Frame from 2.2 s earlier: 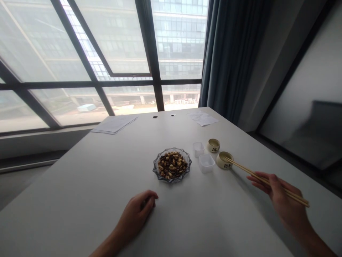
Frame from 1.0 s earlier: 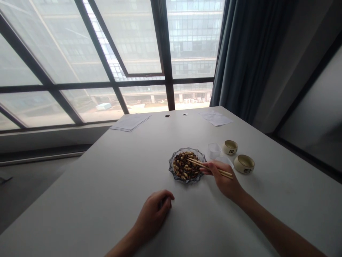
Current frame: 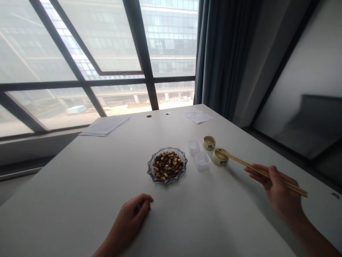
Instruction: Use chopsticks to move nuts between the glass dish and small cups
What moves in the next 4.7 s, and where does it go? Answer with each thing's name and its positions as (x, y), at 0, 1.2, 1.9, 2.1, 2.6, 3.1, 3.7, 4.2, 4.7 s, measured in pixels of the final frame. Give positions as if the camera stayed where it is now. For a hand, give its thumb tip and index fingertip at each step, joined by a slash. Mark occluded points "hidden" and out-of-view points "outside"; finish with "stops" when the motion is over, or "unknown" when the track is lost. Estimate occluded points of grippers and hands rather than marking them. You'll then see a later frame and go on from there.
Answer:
pair of wooden chopsticks: (263, 173) (198, 174) (187, 171) (188, 171) (193, 170) (195, 174) (188, 172) (185, 174) (197, 173)
right hand: (268, 165)/(255, 165) (198, 170)/(190, 174) (188, 167)/(181, 170) (188, 166)/(182, 170) (197, 165)/(189, 168) (198, 170)/(190, 174) (188, 168)/(182, 171) (184, 170)/(179, 174) (198, 166)/(191, 170)

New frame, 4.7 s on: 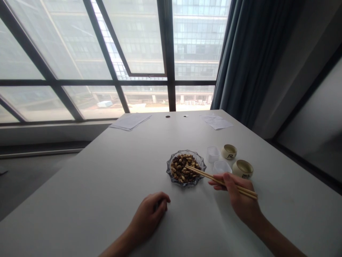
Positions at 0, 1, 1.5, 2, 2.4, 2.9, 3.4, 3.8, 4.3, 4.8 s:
pair of wooden chopsticks: (221, 181) (218, 184) (308, 202) (307, 204) (211, 188) (201, 188) (211, 182) (212, 185) (212, 187) (281, 191)
right hand: (223, 174)/(213, 177) (222, 179)/(210, 180) (315, 192)/(297, 191) (308, 196)/(289, 192) (209, 187)/(202, 191) (195, 189)/(191, 191) (208, 181)/(203, 185) (208, 184)/(202, 186) (210, 184)/(203, 186) (276, 182)/(262, 177)

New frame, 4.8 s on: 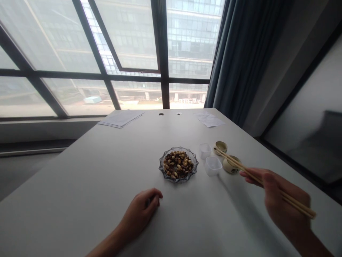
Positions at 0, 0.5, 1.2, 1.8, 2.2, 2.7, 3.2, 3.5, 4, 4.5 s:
pair of wooden chopsticks: (264, 181) (286, 194) (282, 198) (244, 192) (205, 177) (206, 177) (206, 180) (222, 179) (292, 187) (296, 194)
small dark nut: hidden hidden hidden hidden hidden hidden hidden (185, 164) (238, 157) (235, 165)
right hand: (260, 174)/(248, 170) (290, 186)/(277, 185) (288, 193)/(273, 190) (248, 185)/(235, 186) (208, 170)/(200, 174) (205, 172)/(199, 175) (203, 175)/(196, 179) (222, 171)/(214, 173) (295, 177)/(282, 178) (300, 186)/(286, 185)

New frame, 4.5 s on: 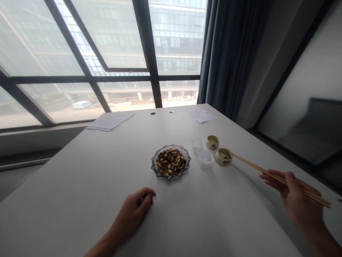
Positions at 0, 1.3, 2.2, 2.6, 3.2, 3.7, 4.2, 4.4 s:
pair of wooden chopsticks: (280, 179) (189, 172) (276, 174) (269, 175) (265, 175) (195, 169) (185, 169) (185, 169)
right hand: (283, 171)/(271, 172) (188, 171)/(182, 174) (281, 166)/(270, 168) (273, 168)/(265, 170) (272, 169)/(260, 170) (194, 170)/(188, 173) (183, 170)/(179, 174) (182, 172)/(178, 176)

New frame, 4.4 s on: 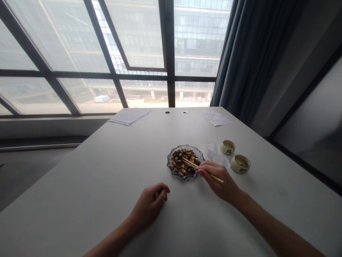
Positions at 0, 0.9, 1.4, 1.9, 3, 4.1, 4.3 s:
pair of wooden chopsticks: (203, 170) (218, 171) (305, 195) (305, 197) (240, 187) (202, 169) (208, 168)
right hand: (200, 172)/(196, 175) (217, 168)/(209, 170) (305, 183)/(288, 182) (313, 189)/(296, 190) (244, 183)/(232, 183) (202, 165)/(194, 167) (210, 162)/(202, 164)

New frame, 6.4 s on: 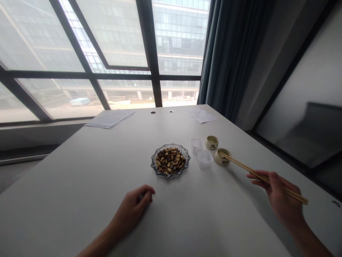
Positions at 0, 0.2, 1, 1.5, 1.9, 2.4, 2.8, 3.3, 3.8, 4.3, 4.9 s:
pair of wooden chopsticks: (264, 178) (252, 176) (193, 166) (193, 166) (230, 159) (271, 175) (272, 178) (280, 181) (275, 178) (206, 171) (193, 167)
small dark nut: hidden hidden hidden hidden (188, 147) (222, 154) (226, 156) hidden hidden hidden hidden
right hand: (268, 173)/(257, 172) (254, 171)/(243, 171) (189, 167)/(187, 174) (190, 163)/(185, 169) (231, 151)/(222, 155) (273, 165)/(262, 168) (275, 170)/(263, 171) (282, 171)/(270, 173) (278, 170)/(265, 170) (206, 167)/(198, 173) (191, 164)/(186, 171)

